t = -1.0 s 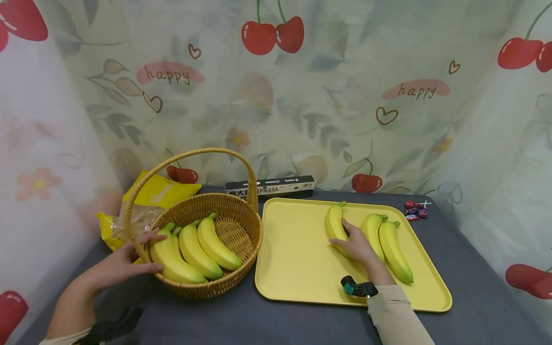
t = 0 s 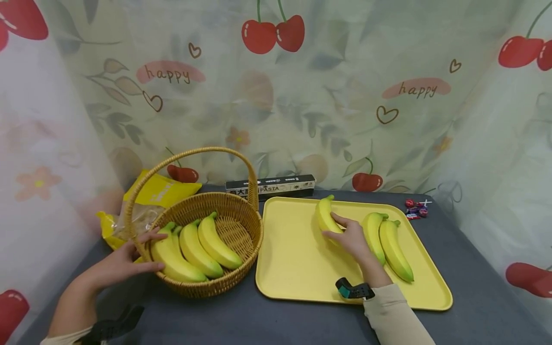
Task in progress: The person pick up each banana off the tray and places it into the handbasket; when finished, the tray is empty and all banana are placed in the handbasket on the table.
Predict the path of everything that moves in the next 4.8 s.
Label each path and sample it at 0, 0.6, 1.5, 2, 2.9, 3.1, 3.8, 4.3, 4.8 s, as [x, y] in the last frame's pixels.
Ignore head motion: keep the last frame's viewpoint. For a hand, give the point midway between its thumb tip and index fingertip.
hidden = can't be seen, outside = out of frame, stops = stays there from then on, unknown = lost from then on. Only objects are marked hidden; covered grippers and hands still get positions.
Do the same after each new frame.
yellow banana: [326, 220] [306, 219] [248, 233] [207, 230] [187, 247] stops
right hand: [326, 219] [308, 223] [258, 236] [214, 230] [192, 238] [192, 236] [196, 232] [227, 219] [286, 213]

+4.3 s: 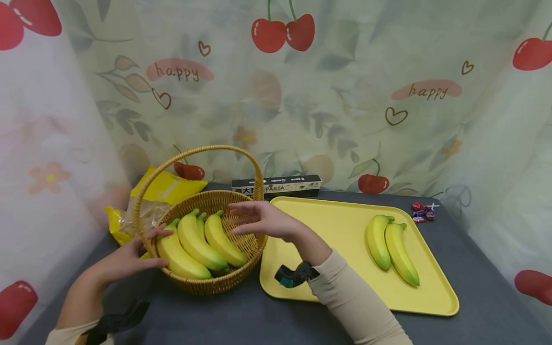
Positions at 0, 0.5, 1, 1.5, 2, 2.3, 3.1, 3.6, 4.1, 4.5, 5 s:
yellow banana: [376, 241] [376, 241] [376, 241] [376, 241] [365, 237] [359, 231] [355, 229] [354, 224] [340, 217] [316, 218] [283, 230]
right hand: [233, 217] [292, 213] [341, 205] [369, 211] [363, 220] [356, 223] [355, 226] [353, 224] [340, 218] [320, 223] [292, 235]

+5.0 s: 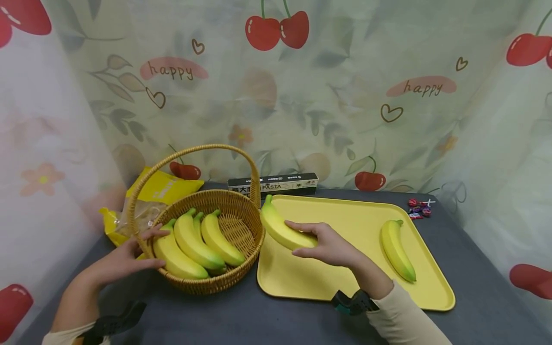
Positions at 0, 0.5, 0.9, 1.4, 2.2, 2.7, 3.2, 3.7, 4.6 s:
yellow banana: [279, 229] [239, 222] [217, 220] [207, 231] stops
right hand: [288, 234] [249, 225] [222, 218] [217, 228] [215, 219] [244, 211] [311, 209] [368, 211] [395, 236]

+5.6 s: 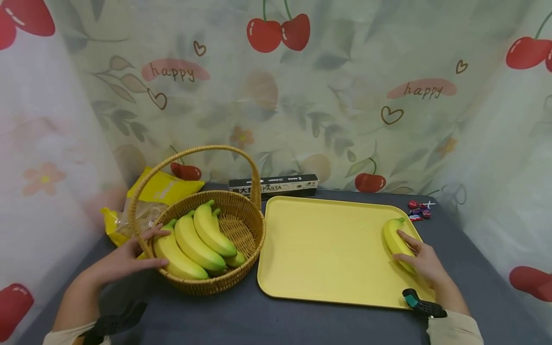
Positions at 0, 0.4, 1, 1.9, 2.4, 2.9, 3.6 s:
yellow banana: [396, 243] [382, 231] [338, 224] [262, 238] [237, 221] [226, 222] [226, 225]
right hand: [391, 239] [379, 232] [337, 229] [271, 244] [242, 223] [227, 219] [225, 217]

